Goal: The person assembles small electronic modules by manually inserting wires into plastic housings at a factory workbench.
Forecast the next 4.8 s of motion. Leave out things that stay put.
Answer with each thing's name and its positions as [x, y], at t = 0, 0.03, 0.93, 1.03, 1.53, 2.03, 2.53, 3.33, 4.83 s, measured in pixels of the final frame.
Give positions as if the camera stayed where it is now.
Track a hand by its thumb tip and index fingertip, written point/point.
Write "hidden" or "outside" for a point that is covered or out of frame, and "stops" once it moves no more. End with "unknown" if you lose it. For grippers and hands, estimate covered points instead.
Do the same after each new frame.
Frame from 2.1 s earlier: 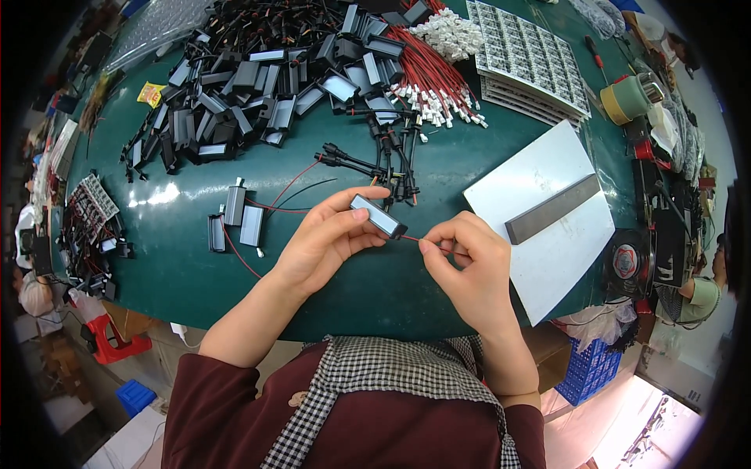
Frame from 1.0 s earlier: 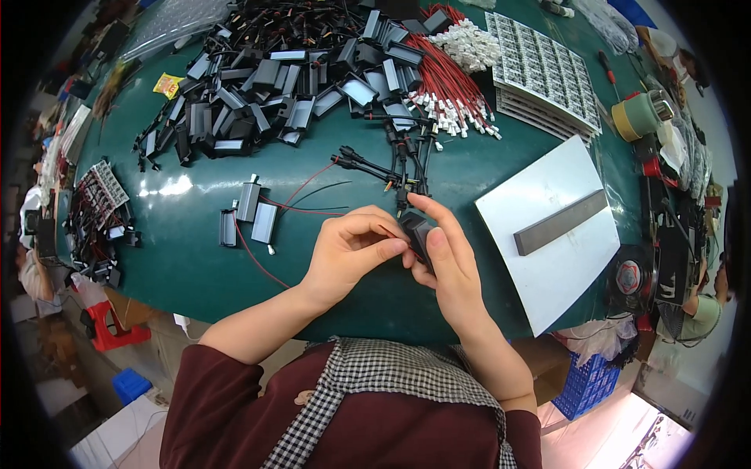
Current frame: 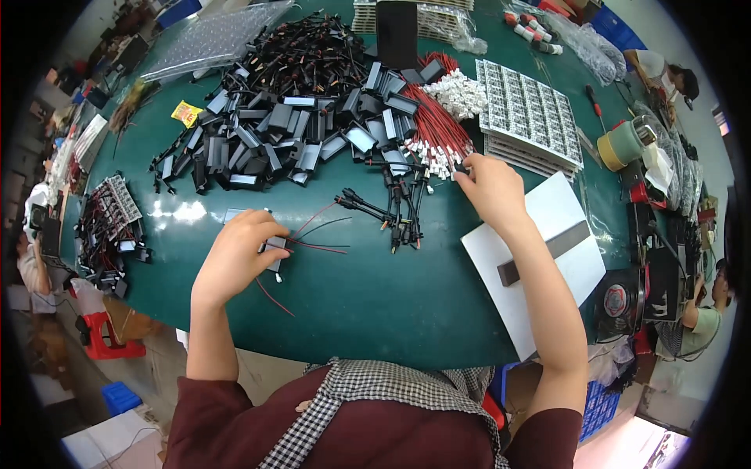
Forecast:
black plastic housing: hidden hidden [383, 223] [383, 238] [377, 242] [391, 261] [391, 262] [409, 289] [405, 296]
red-black wire with white connector: [460, 166] [459, 163] [421, 265] [413, 254] [415, 272] [414, 278] [414, 280] [416, 306] [409, 242]
left hand: [279, 249]/[279, 234] [283, 245]/[284, 227] [375, 230]/[383, 197] [374, 243]/[386, 217] [365, 240]/[387, 219] [386, 282]/[409, 241] [383, 279]/[411, 245] [396, 295]/[403, 287] [392, 242]/[403, 250]
right hand: [461, 180]/[468, 172] [459, 175]/[469, 169] [419, 288]/[436, 268] [413, 270]/[424, 264] [418, 278]/[420, 274] [424, 283]/[425, 276] [426, 286]/[425, 282] [378, 312]/[403, 255] [413, 242]/[416, 211]

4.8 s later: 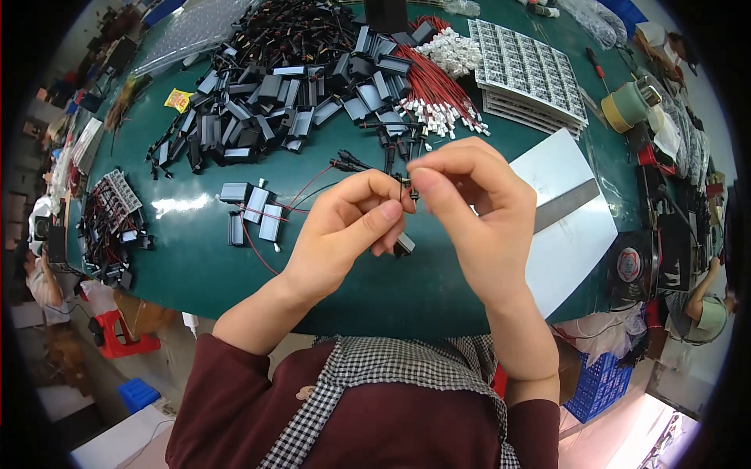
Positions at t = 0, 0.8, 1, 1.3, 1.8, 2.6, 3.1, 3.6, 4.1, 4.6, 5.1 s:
black plastic housing: [402, 244] [356, 217] [230, 206] [208, 187] [238, 214] stops
black plastic housing: hidden hidden hidden hidden hidden [354, 91] [347, 185] [366, 205] [369, 210] [380, 219] [393, 230]
red-black wire with white connector: [408, 193] [318, 193] [199, 192] [248, 208] hidden hidden hidden hidden hidden hidden hidden
red-black wire with white connector: hidden hidden hidden hidden [453, 171] [413, 257] [401, 214] [395, 213] [400, 220] [413, 233] [400, 246]
left hand: [390, 194]/[403, 204] [281, 181]/[301, 190] [178, 158]/[192, 157] [245, 203]/[243, 203] [284, 213]/[280, 212] [343, 119]/[341, 111] [325, 160]/[341, 167] [348, 180]/[361, 191] [354, 189]/[359, 198] [369, 225]/[382, 190] [373, 250]/[400, 209]
right hand: [412, 192]/[414, 160] [381, 223]/[360, 206] [402, 232]/[383, 208] [462, 155]/[467, 146] [461, 186]/[470, 187] [384, 245]/[390, 237] [411, 220]/[405, 215] [399, 221]/[399, 214] [405, 227]/[400, 226] [374, 254]/[406, 189] [374, 257]/[403, 185]

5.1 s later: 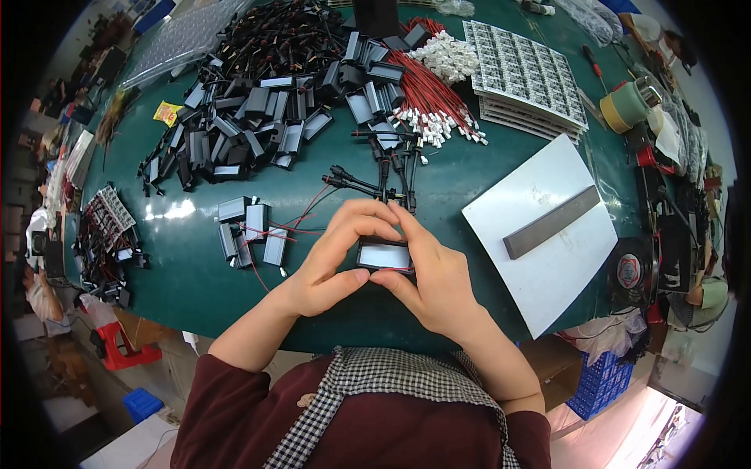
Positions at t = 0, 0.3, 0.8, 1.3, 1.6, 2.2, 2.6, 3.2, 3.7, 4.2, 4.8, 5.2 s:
black plastic housing: [385, 256] [389, 247] [266, 273] [222, 239] stops
black plastic housing: hidden hidden hidden hidden hidden [342, 84] [339, 209] [375, 265] [376, 261] [365, 239] [368, 245] [376, 251]
red-black wire with white connector: [393, 269] [397, 266] [235, 266] [282, 236] hidden hidden hidden hidden hidden hidden hidden hidden
red-black wire with white connector: hidden hidden hidden hidden [468, 123] [455, 179] [404, 269] [420, 273] [409, 262] [409, 264] [406, 266] [409, 270]
left hand: [366, 275]/[392, 231] [391, 279]/[401, 260] [155, 224]/[181, 229] [276, 230]/[272, 224] [337, 147]/[333, 109] [337, 101]/[316, 85] [339, 229]/[322, 195] [372, 290]/[394, 249] [375, 286]/[396, 245] [371, 260]/[374, 216] [362, 259]/[386, 226] [369, 268]/[395, 232]
right hand: [368, 279]/[394, 204] [376, 269]/[398, 204] [381, 286]/[386, 231] [464, 166]/[467, 146] [466, 136]/[478, 130] [463, 207]/[470, 203] [445, 285]/[446, 263] [449, 285]/[444, 268] [419, 263]/[408, 257] [425, 273]/[425, 259] [424, 273]/[420, 267] [425, 275]/[422, 270]

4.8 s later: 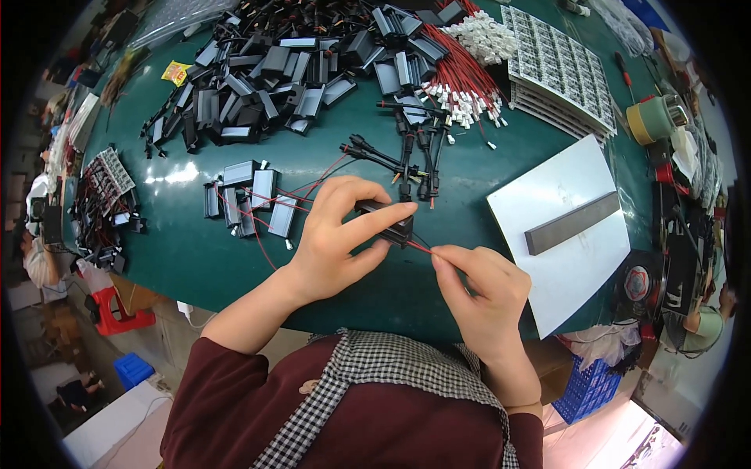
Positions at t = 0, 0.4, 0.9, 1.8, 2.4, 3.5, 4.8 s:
black plastic housing: [387, 223] [393, 230] [412, 261] [419, 267] [206, 201] [201, 171] [201, 171]
black plastic housing: hidden hidden hidden hidden hidden [387, 78] [392, 245]
red-black wire with white connector: [427, 250] [428, 254] [408, 274] [434, 282] [182, 216] [193, 211] [193, 211]
red-black wire with white connector: hidden hidden hidden hidden [422, 248] [426, 265] [427, 257]
left hand: [377, 237]/[409, 203] [383, 247]/[418, 211] [405, 281]/[407, 248] [401, 282]/[428, 280] [155, 191]/[181, 194] [381, 68]/[374, 61] [413, 274]/[427, 232]
right hand: [443, 259]/[441, 252] [443, 261]/[442, 255] [383, 297]/[420, 206] [402, 285]/[416, 227] [444, 294]/[458, 254] [406, 265]/[416, 255] [435, 262]/[440, 254]

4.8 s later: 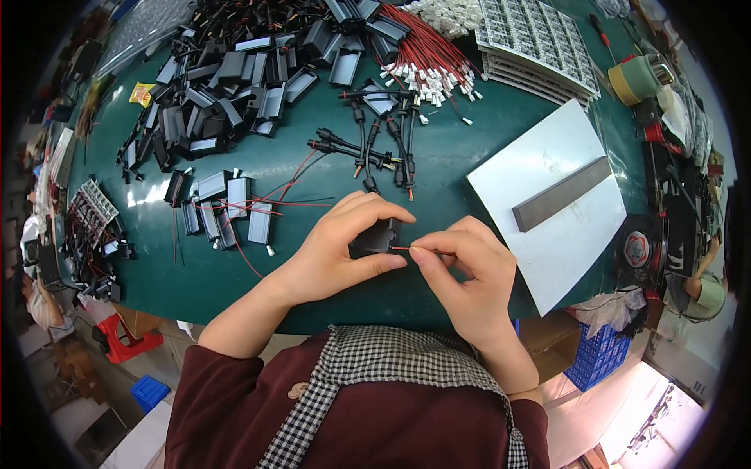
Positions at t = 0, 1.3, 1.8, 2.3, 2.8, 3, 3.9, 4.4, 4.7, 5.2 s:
black plastic housing: [177, 188] [177, 188] [177, 188] [177, 188] [177, 188] [177, 188] [175, 189] [152, 195] [140, 201] [283, 211]
black plastic housing: [375, 237] [421, 246] [426, 245] [409, 265] [437, 254] [225, 202] [210, 172] stops
red-black wire with white connector: [177, 231] [177, 231] [177, 231] [177, 231] [177, 231] hidden hidden hidden hidden [321, 232]
red-black wire with white connector: [407, 249] [435, 265] [402, 257] [383, 257] [367, 236] [182, 220] hidden hidden hidden hidden
left hand: [398, 266]/[407, 220] [412, 262]/[412, 257] [381, 255]/[373, 253] [377, 252]/[376, 256] [307, 207]/[306, 214] [157, 205]/[175, 209] [177, 166]/[169, 162] [160, 183]/[153, 173] [136, 187]/[137, 171] [287, 224]/[271, 174]
right hand: [418, 252]/[422, 243] [401, 258]/[419, 212] [411, 259]/[430, 226] [391, 277]/[390, 228] [428, 270]/[439, 217] [410, 279]/[415, 219] [404, 280]/[400, 241] [391, 284]/[382, 248] [368, 288]/[355, 254] [333, 248]/[322, 237]

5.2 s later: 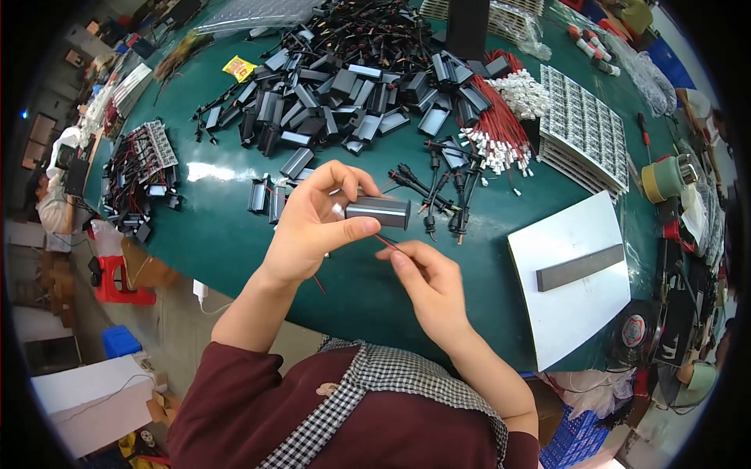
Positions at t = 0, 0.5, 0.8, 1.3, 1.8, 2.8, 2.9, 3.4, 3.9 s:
black plastic housing: [378, 212] [339, 262] [267, 172] hidden hidden [254, 178] stops
black housing with wires: [328, 224] [328, 224] [328, 224] [328, 224] [313, 245] hidden hidden hidden hidden
black housing with wires: [318, 194] [318, 194] [318, 194] [315, 203] [286, 226] hidden hidden hidden hidden
red-black wire with white connector: [387, 244] [371, 283] [314, 181] hidden hidden [292, 167] stops
left hand: [374, 224]/[369, 182] [348, 264]/[361, 244] [277, 158]/[269, 165] [317, 191]/[315, 177] [277, 185]/[273, 184] [348, 251]/[348, 213] [351, 252]/[360, 221] [390, 275]/[397, 282] [230, 169]/[236, 164]
right hand: [391, 261]/[382, 250] [398, 290]/[395, 286] [340, 193]/[345, 197] [336, 199]/[338, 196] [324, 221]/[316, 197] [394, 244]/[401, 240] [399, 248]/[407, 247] [394, 256]/[396, 245] [395, 246]/[392, 222]

